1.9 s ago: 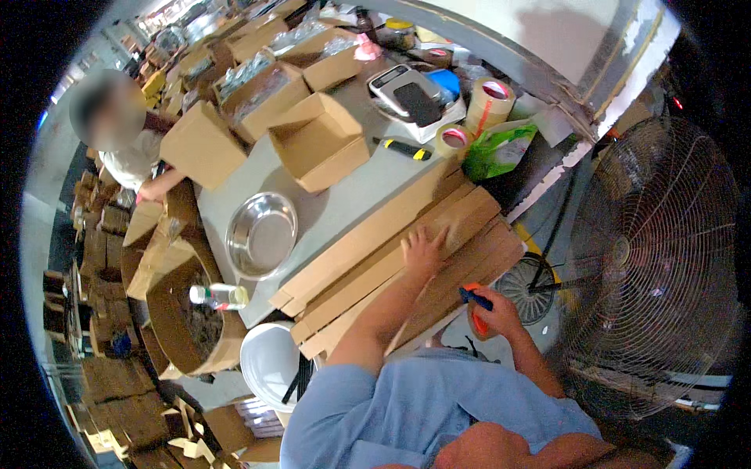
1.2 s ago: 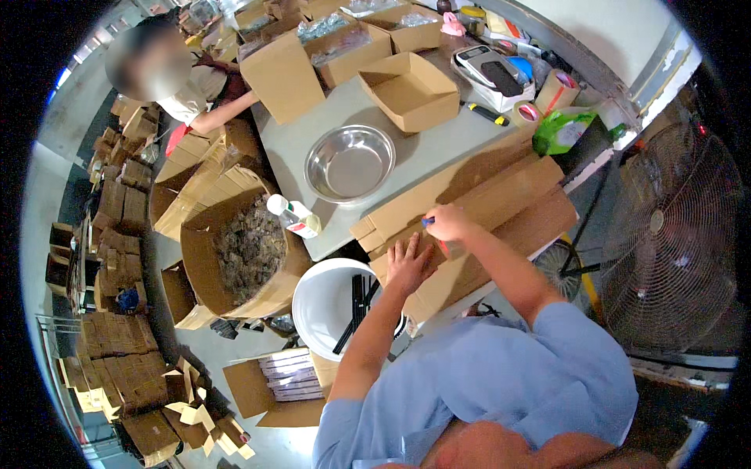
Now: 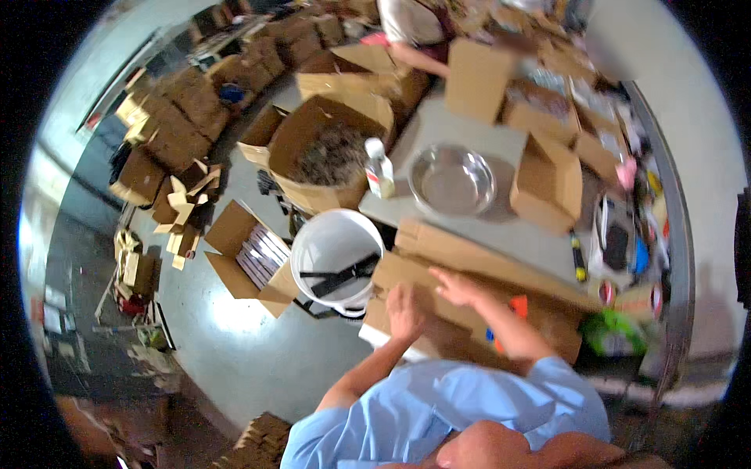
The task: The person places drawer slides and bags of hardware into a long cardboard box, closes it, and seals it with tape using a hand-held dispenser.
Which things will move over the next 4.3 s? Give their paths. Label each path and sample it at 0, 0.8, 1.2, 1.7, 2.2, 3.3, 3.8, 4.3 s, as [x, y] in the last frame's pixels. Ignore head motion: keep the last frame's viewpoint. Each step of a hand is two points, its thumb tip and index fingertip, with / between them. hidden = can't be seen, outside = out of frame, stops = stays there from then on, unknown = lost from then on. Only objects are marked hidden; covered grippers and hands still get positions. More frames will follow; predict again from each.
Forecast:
orange and blue tape dispenser: [507, 325] [507, 325] [507, 325] [507, 325] [499, 314] [446, 289] [448, 292] [528, 329]
long narrow cardboard box: [472, 311] [454, 296] [455, 301] [467, 302] [485, 308] [476, 309] [476, 314] [483, 307]
left hand: [420, 311]/[409, 285] [410, 275]/[405, 282] [410, 272]/[379, 278] [418, 279]/[392, 290] [413, 275]/[408, 280] [409, 271]/[411, 274] [402, 278]/[394, 274] [422, 284]/[405, 264]
right hand: [437, 290]/[432, 270] [396, 262]/[407, 261] [407, 266]/[408, 248] [445, 281]/[447, 268] [482, 338]/[492, 323] [457, 303]/[446, 279] [456, 302]/[444, 282] [540, 342]/[525, 322]

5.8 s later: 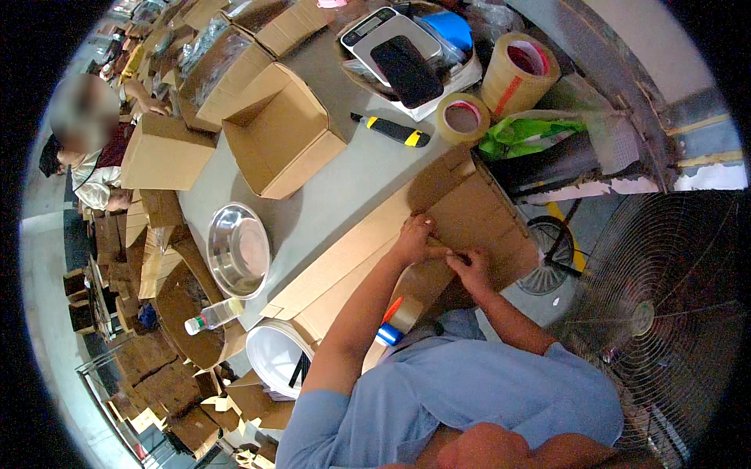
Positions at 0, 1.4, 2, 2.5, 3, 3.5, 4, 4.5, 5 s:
orange and blue tape dispenser: [394, 322] [459, 222] [475, 226] [481, 239] stops
long narrow cardboard box: [393, 293] [395, 301] [374, 342] [369, 352] [365, 466] outside outside outside hidden
left hand: [445, 253]/[435, 223] [456, 262]/[450, 243] [394, 309]/[374, 289] [331, 378]/[340, 367] outside/[359, 468] outside outside outside outside
right hand: [448, 263]/[464, 250] [454, 220]/[470, 204] [471, 246]/[477, 229] [417, 229]/[414, 229] [360, 368]/[362, 358] outside outside [368, 392]/[357, 381] [403, 349]/[401, 337]

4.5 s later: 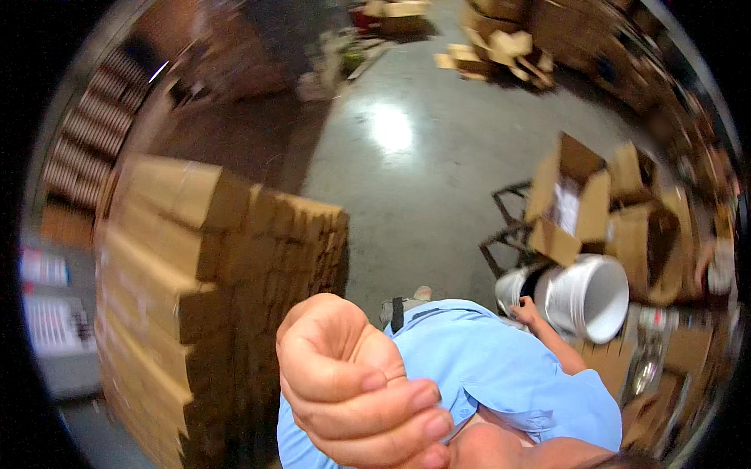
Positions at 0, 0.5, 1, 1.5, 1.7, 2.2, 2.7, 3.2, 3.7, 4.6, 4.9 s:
bunch of black metal rails: [587, 308] [587, 308] [587, 308] [583, 300] [589, 294] [617, 311] [602, 418] [588, 404] [579, 409] [587, 406] [578, 406]
left hand: [414, 444]/[420, 463] [638, 426]/[643, 423] [567, 301]/[564, 293] [554, 288]/[548, 287] [564, 286]/[557, 287] [576, 293]/[571, 290] [572, 389]/[571, 373] [599, 295]/[600, 285] [540, 233]/[535, 223] [521, 215]/[523, 205] [548, 190]/[542, 197]
right hand: [510, 308]/[519, 300] [520, 376]/[521, 375] [520, 409]/[519, 410] [522, 402]/[518, 404] [532, 399]/[530, 401] [555, 392]/[555, 391] [580, 391]/[582, 385] [578, 395]/[586, 394] [561, 397]/[570, 405] [574, 387]/[581, 395] [563, 397]/[568, 411]

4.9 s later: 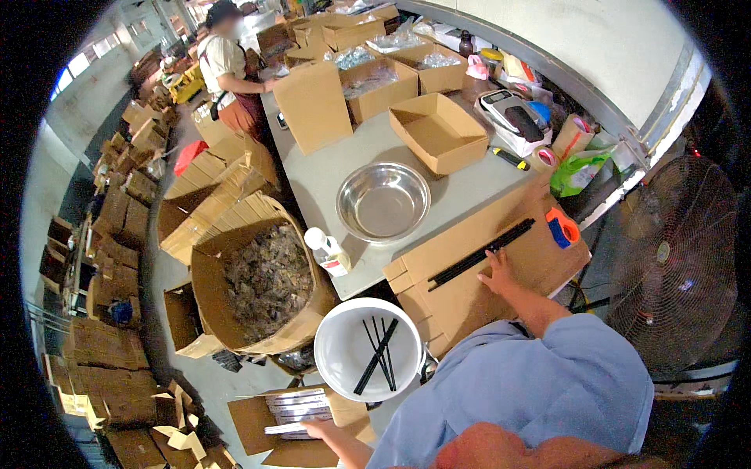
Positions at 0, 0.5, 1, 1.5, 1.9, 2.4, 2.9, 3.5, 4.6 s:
white drawer slide: [296, 427] [436, 283] [468, 258] stops
left hand: [300, 422]/[308, 417] [421, 330]/[405, 325] [436, 285]/[418, 272] [426, 291]/[411, 281] [432, 287]/[404, 280] [417, 296]/[403, 286] [420, 293]/[408, 279] [433, 295]/[405, 294] [435, 296]/[405, 298]
right hand: [480, 277]/[488, 250] [491, 264]/[502, 235] [503, 244]/[516, 211] [502, 247]/[507, 226] [507, 242]/[514, 219] [500, 245]/[507, 220] [496, 248]/[503, 220] [510, 256]/[524, 231] [514, 253]/[528, 228]

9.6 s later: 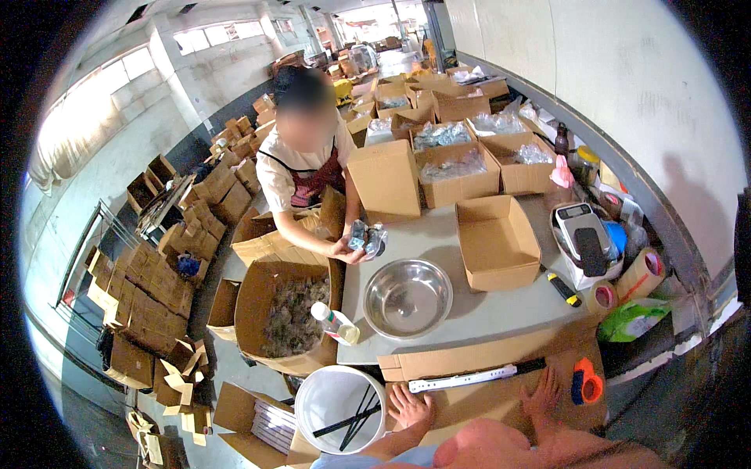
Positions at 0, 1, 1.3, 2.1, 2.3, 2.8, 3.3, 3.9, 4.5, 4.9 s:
clear bag of black hardware: hidden hidden hidden hidden hidden hidden [415, 274] [417, 276] [516, 375] [531, 368]
clear bag of dark hardware: hidden hidden hidden hidden hidden hidden hidden [405, 287] [489, 416] [484, 414]
left hand: [428, 395]/[401, 385] [440, 419]/[434, 398] [443, 426]/[441, 407] [446, 426]/[443, 408] [447, 434]/[451, 412] [456, 389]/[454, 375] [424, 305]/[420, 270] [415, 295]/[405, 285] [493, 394]/[504, 390] [481, 398]/[488, 392]

